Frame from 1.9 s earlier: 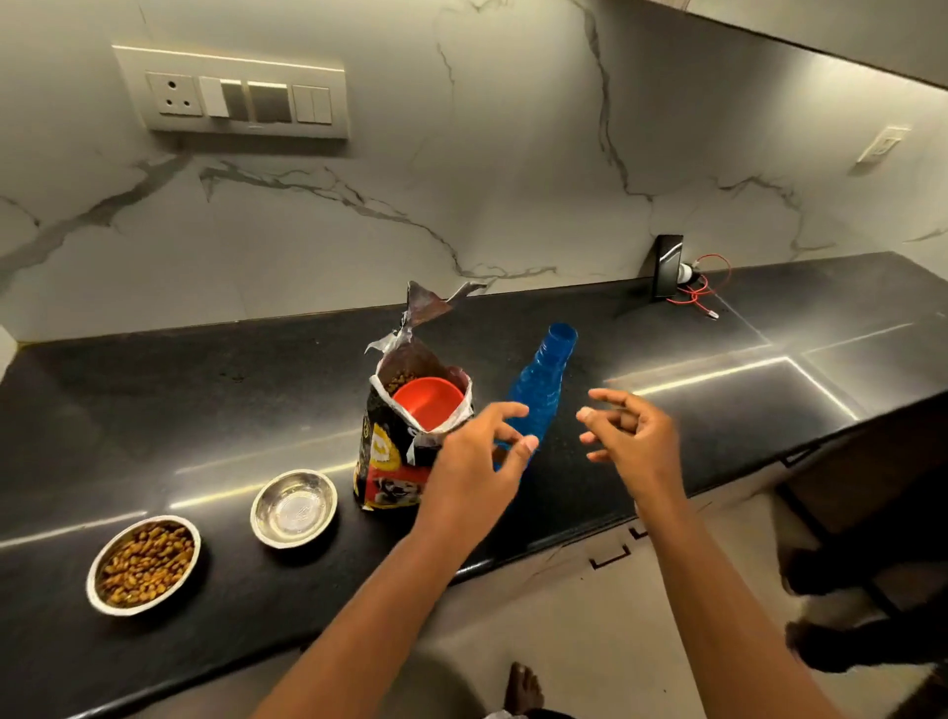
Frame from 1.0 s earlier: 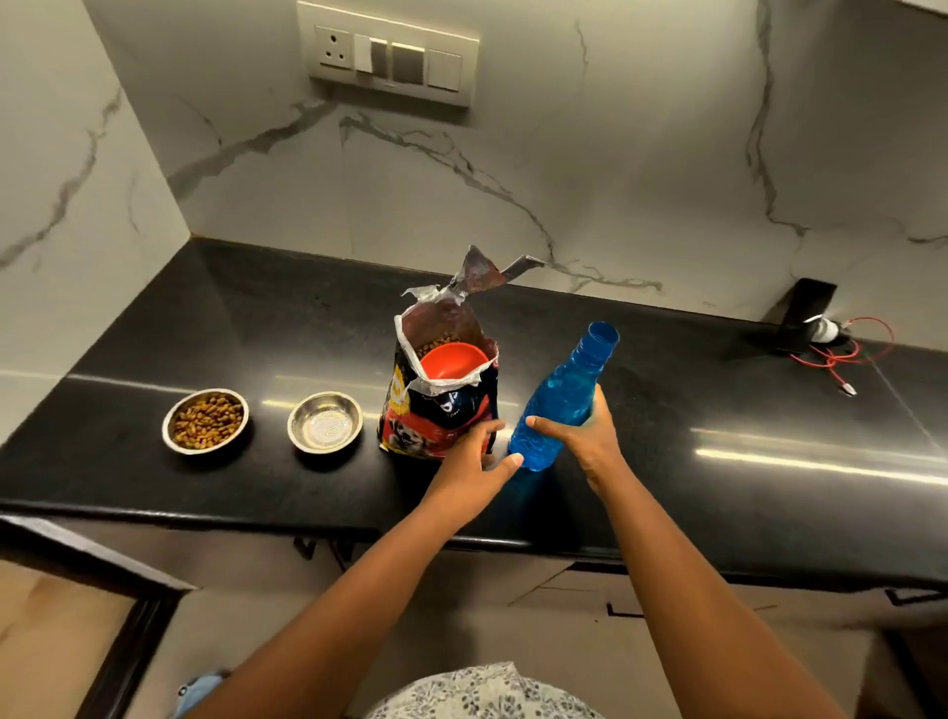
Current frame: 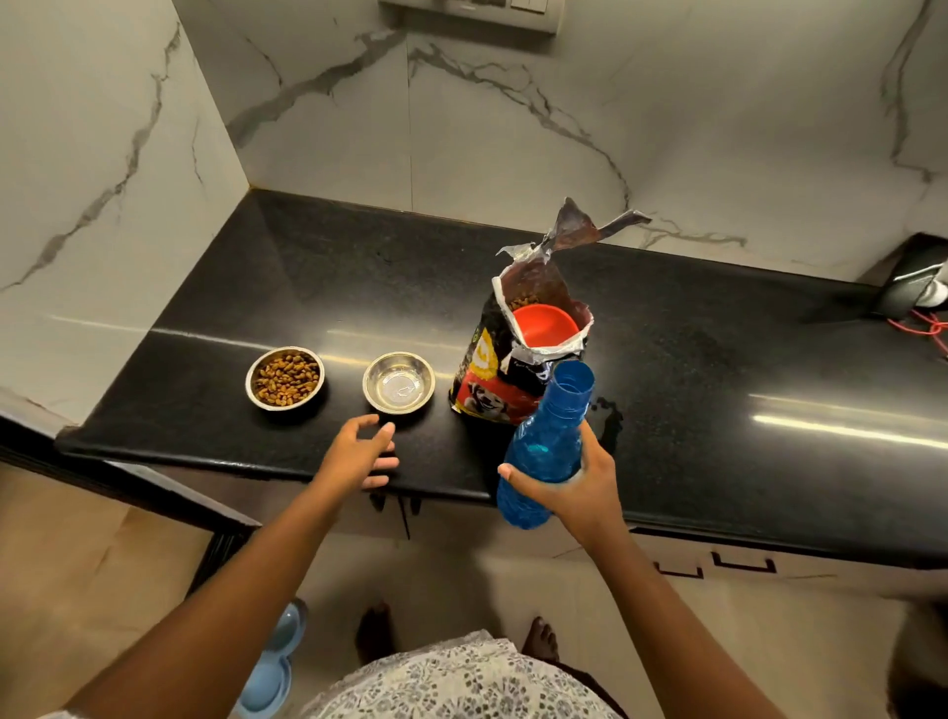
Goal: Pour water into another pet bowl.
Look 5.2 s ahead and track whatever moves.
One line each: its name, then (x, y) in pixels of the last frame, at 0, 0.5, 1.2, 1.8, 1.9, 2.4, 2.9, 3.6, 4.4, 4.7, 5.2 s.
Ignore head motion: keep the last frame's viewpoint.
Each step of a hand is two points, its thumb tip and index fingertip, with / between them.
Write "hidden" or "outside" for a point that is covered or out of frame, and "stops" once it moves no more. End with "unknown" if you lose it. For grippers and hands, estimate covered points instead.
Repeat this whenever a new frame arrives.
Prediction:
blue plastic water bottle: (545, 448) (481, 449) (480, 464) (483, 472) (487, 476) (491, 483) (493, 481) (492, 474) (486, 470) (476, 458) (495, 419)
steel pet water bowl: (398, 383) (398, 383) (392, 389) (394, 394) stops
left hand: (390, 427)/(377, 420) (386, 393)/(375, 393) (370, 407)/(366, 393) (371, 408)/(371, 395) (369, 408)/(369, 394) (373, 411)/(371, 395) (374, 408)/(372, 392) (371, 413)/(369, 397) (365, 415)/(366, 399) (364, 409)/(359, 401) (396, 384)/(398, 383)
right hand: (508, 473)/(541, 421) (456, 475)/(485, 412) (451, 473)/(480, 424) (456, 484)/(483, 440) (457, 486)/(485, 441) (459, 492)/(489, 442) (460, 488)/(490, 435) (458, 483)/(487, 427) (451, 478)/(479, 426) (437, 465)/(464, 411) (457, 438)/(499, 387)

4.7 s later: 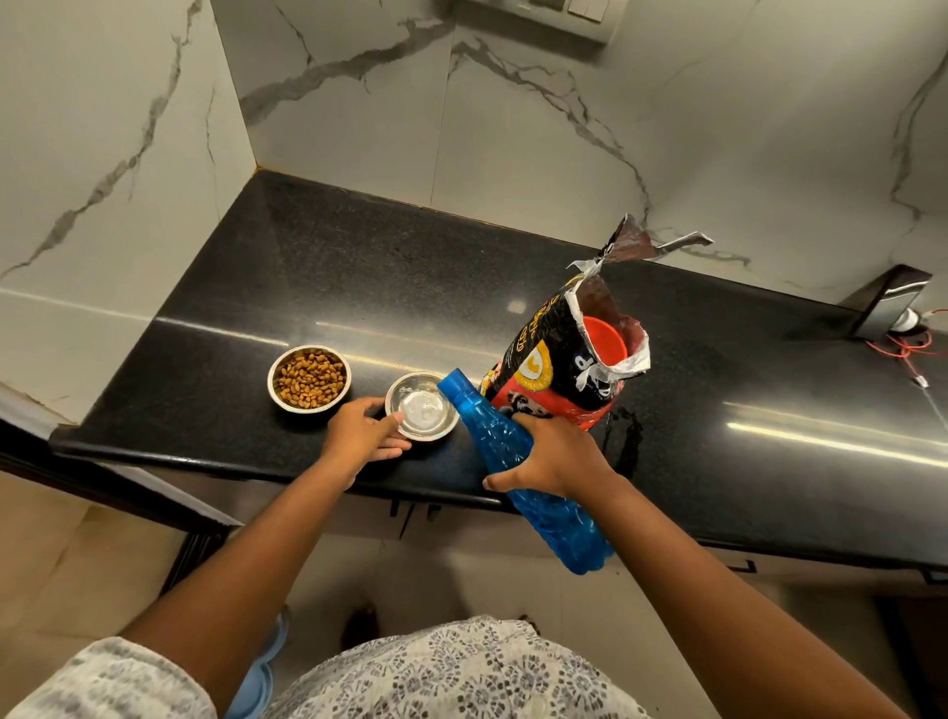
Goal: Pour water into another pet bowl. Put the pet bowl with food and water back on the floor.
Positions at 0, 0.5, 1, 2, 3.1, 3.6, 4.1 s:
blue plastic water bottle: (526, 471) (564, 437) (706, 449) (700, 389) stops
left hand: (398, 415)/(388, 406) (447, 394)/(448, 393) (541, 417)/(544, 425) (625, 446)/(622, 438) (439, 453)/(445, 453) (309, 420)/(267, 415) (288, 395)/(279, 393)
right hand: (485, 478)/(504, 421) (524, 455)/(560, 402) (662, 445)/(704, 428) (636, 466)/(671, 447) (501, 502)/(503, 491) (449, 440)/(465, 423) (438, 422)/(450, 403)

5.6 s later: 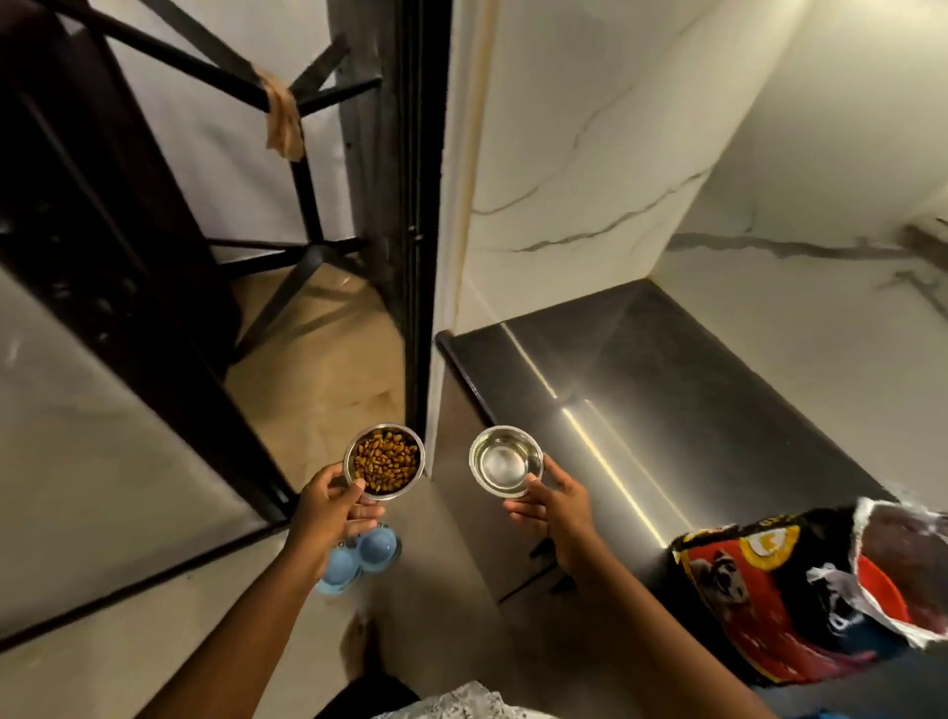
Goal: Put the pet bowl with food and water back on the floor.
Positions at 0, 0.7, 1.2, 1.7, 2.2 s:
steel pet bowl with kibble: (385, 461) (179, 500) (222, 514) (294, 540) (318, 566)
steel pet water bowl: (507, 461) (362, 448) (350, 481) (369, 503) (378, 533)
left hand: (354, 487)/(350, 473) (142, 529)/(146, 513) (191, 539)/(191, 524) (273, 556)/(267, 548) (301, 585)/(300, 573)
right hand: (520, 482)/(528, 455) (374, 470)/(385, 444) (361, 492)/(378, 471) (379, 503)/(391, 487) (387, 531)/(394, 518)

